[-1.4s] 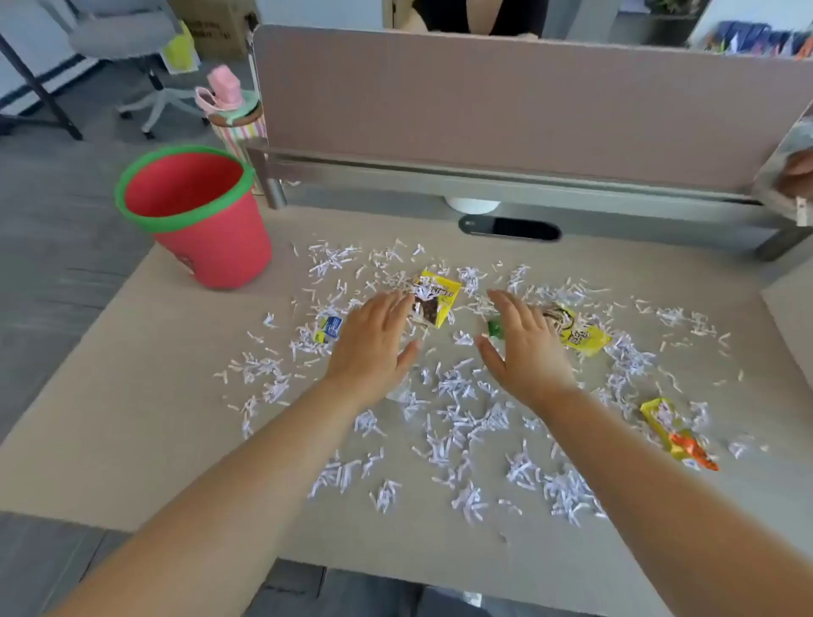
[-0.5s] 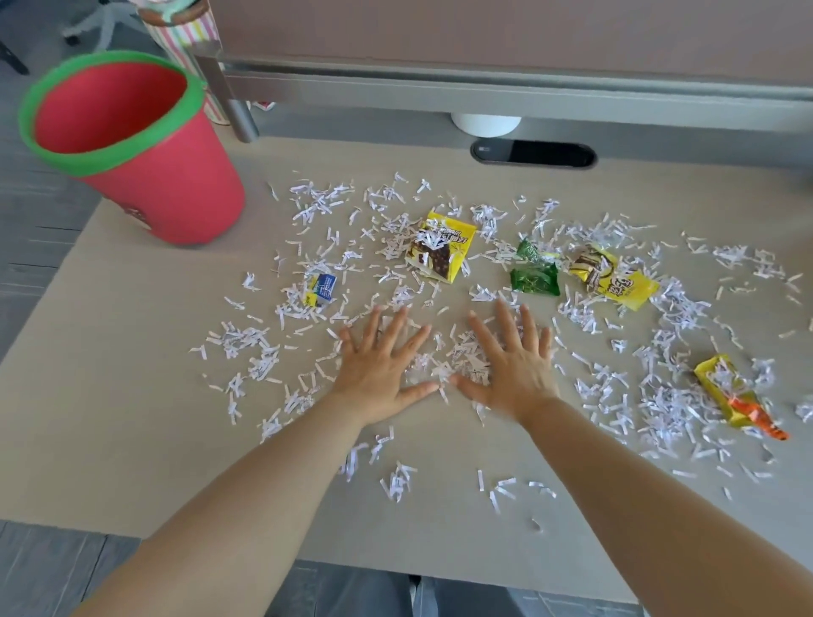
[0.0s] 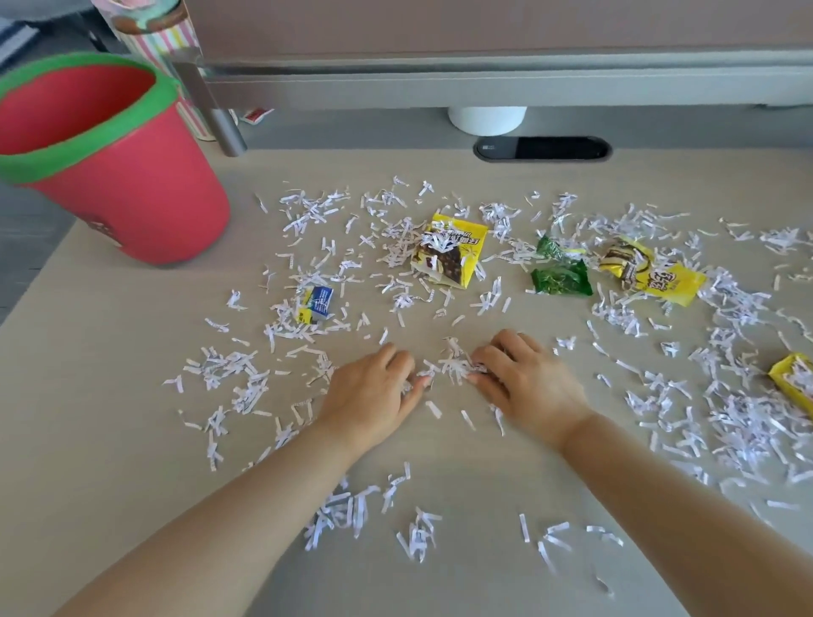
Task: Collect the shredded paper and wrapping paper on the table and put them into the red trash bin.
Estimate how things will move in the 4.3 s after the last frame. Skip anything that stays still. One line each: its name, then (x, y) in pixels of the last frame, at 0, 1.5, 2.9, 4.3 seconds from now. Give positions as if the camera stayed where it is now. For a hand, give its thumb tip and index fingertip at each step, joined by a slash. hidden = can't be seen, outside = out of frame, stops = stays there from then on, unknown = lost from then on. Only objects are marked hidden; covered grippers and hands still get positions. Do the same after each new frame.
red trash bin with green rim: (108, 163) (108, 163) (69, 243) (47, 281)
handful of white shredded paper: (462, 366) (229, 172) outside hidden
left hand: (426, 377)/(402, 387) outside (28, 242)/(16, 193) (7, 293)/outside
right hand: (473, 370)/(476, 363) (196, 178)/(222, 181) outside outside

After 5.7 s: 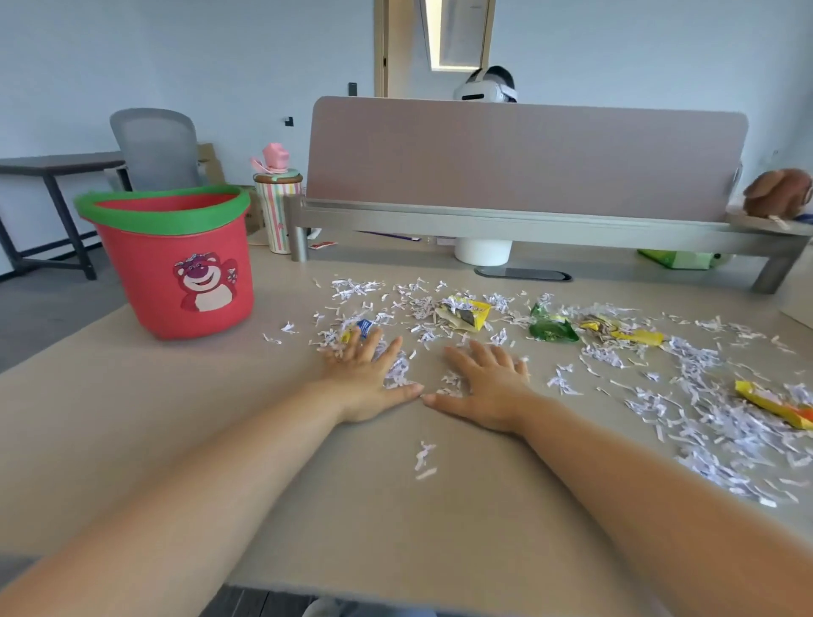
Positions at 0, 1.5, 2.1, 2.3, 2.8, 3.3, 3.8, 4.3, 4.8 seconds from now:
handful of white shredded paper: (391, 369) (197, 165) hidden hidden hidden hidden hidden hidden hidden
left hand: (419, 389)/(400, 337) (192, 151)/(177, 171) (163, 179)/(156, 200) (135, 182)/(126, 198) (131, 206)/(123, 223) (161, 293)/(151, 278) (291, 352)/(264, 329) (441, 456)/(422, 370) (529, 418)/(515, 356)
right hand: (424, 399)/(441, 345) (252, 153)/(267, 178) (179, 125)/(200, 149) (129, 112)/(152, 134) (167, 198)/(170, 196) (246, 225)/(239, 220) (366, 335)/(360, 332) (516, 369)/(512, 363) (612, 520)/(623, 415)

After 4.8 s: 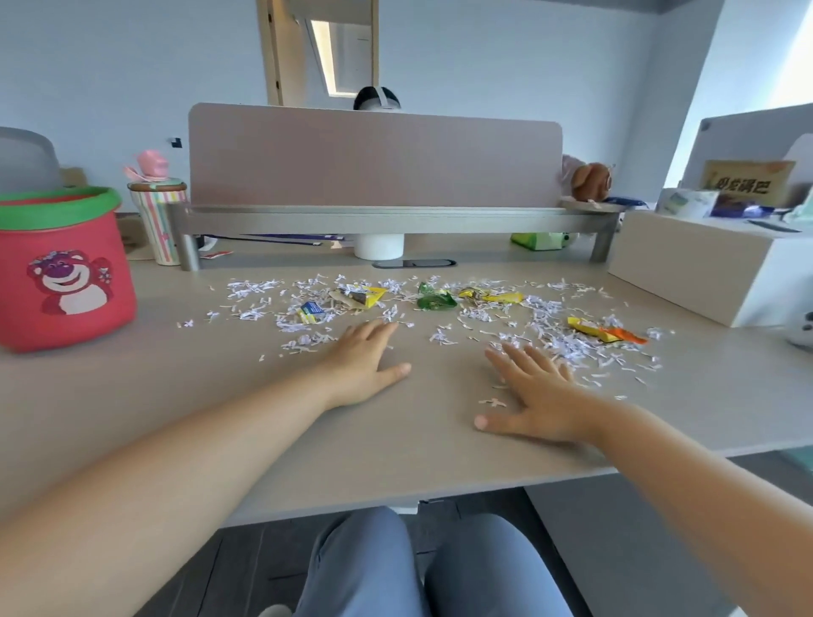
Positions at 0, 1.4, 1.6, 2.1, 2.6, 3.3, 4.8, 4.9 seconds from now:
handful of white shredded paper: (553, 341) (553, 341) (468, 330) (470, 325) (400, 268) (21, 130) hidden hidden
left hand: (410, 363)/(396, 317) (470, 397)/(458, 329) (480, 372)/(463, 322) (476, 326)/(463, 324) (403, 275)/(386, 286) (38, 148)/(20, 161) outside outside
right hand: (474, 424)/(483, 348) (522, 381)/(535, 330) (502, 378)/(520, 324) (475, 324)/(478, 318) (425, 261)/(441, 275) (89, 106)/(105, 133) (39, 190)/(18, 185) (41, 184)/(26, 178)

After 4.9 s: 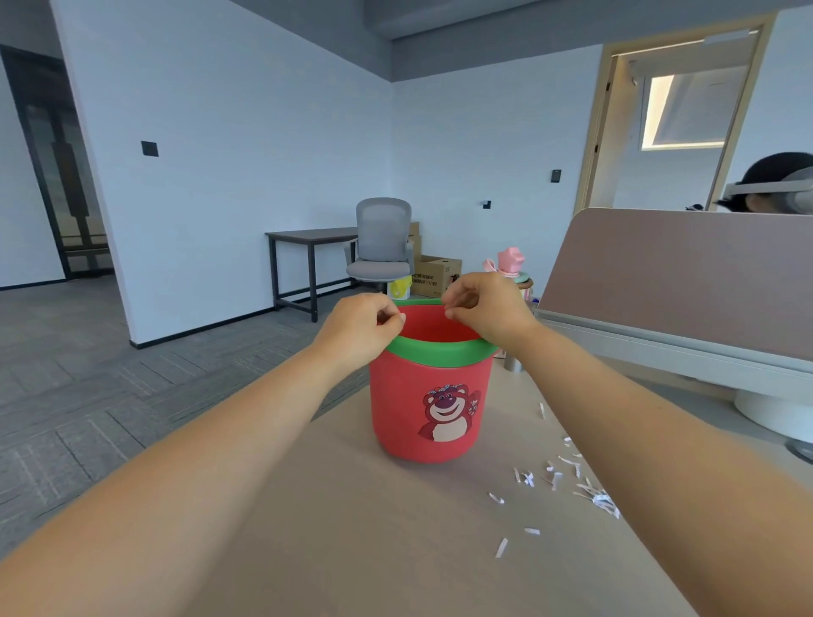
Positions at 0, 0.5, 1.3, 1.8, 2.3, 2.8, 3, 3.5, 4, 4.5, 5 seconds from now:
yellow and brown snack wrapper: outside outside outside (773, 528) (719, 524) (808, 550) outside (626, 374) (543, 340) (442, 295) hidden
handful of white shredded paper: hidden hidden (710, 514) (710, 514) (669, 488) (704, 520) (697, 495) (522, 291) hidden hidden hidden
left hand: (402, 312)/(403, 322) (548, 509)/(524, 447) outside/(718, 486) (676, 475)/(626, 415) (699, 533)/(652, 440) (721, 527)/(682, 512) (715, 502)/(678, 500) (536, 288)/(510, 295) (466, 315)/(461, 329) (412, 323)/(396, 325) (403, 340)/(393, 325)
right hand: (453, 309)/(444, 303) (601, 425)/(590, 418) outside (748, 527)/(760, 451) (672, 501)/(652, 454) (758, 521)/(780, 544) (793, 471)/outside (606, 295)/(624, 331) (527, 262)/(541, 291) (430, 235)/(436, 257) (412, 305)/(420, 310)

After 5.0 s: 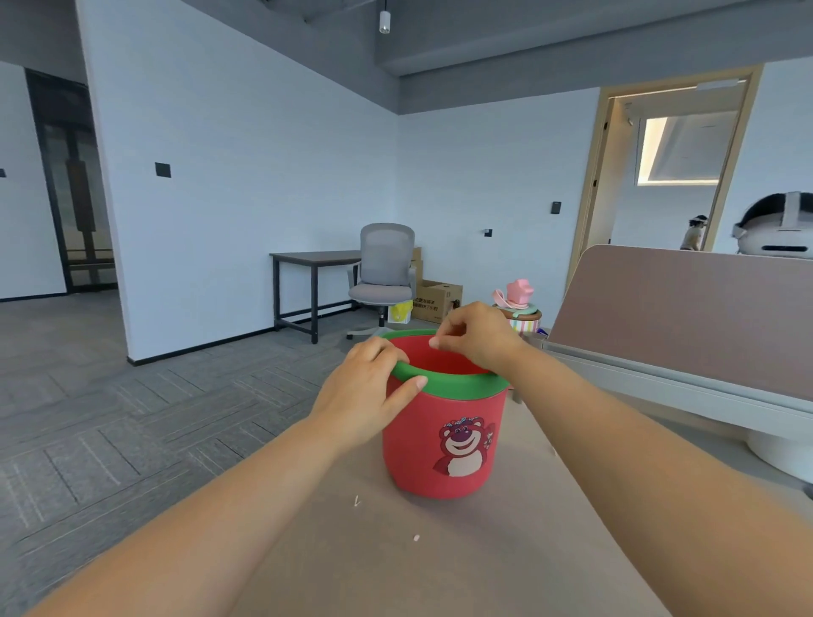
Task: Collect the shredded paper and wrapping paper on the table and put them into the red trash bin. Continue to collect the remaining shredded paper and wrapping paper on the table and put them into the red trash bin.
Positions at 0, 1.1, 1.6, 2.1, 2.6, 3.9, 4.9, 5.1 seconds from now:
small blue and yellow wrapper: outside outside outside outside outside outside (770, 507) (635, 379)
left hand: (421, 373)/(409, 356) outside/(501, 531) outside/(666, 577) outside outside outside outside/(812, 561) (696, 389)/(666, 417)
right hand: (429, 336)/(435, 341) (607, 552)/(590, 521) outside unknown

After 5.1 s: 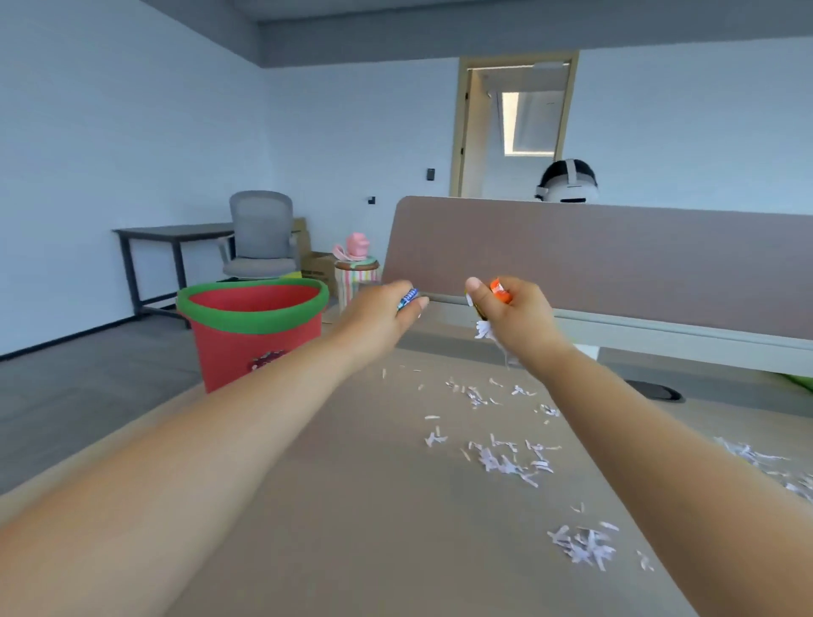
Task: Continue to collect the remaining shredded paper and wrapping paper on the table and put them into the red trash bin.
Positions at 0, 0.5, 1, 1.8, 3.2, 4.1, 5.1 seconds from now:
small blue and yellow wrapper: (408, 299) (297, 280) hidden hidden hidden hidden hidden
yellow and orange wrapper: (499, 290) (354, 235) (313, 232) (265, 257) hidden hidden hidden
left hand: (424, 295)/(405, 318) (308, 277)/(291, 285) (277, 284)/(268, 297) (202, 283)/(212, 312) (193, 293)/(195, 322) (457, 457)/(441, 419) (430, 409)/(448, 395)
right hand: (469, 279)/(481, 311) (335, 226)/(351, 254) (286, 219)/(306, 247) (233, 256)/(248, 262) (248, 278)/(240, 277) (497, 418)/(493, 400) (467, 413)/(449, 404)

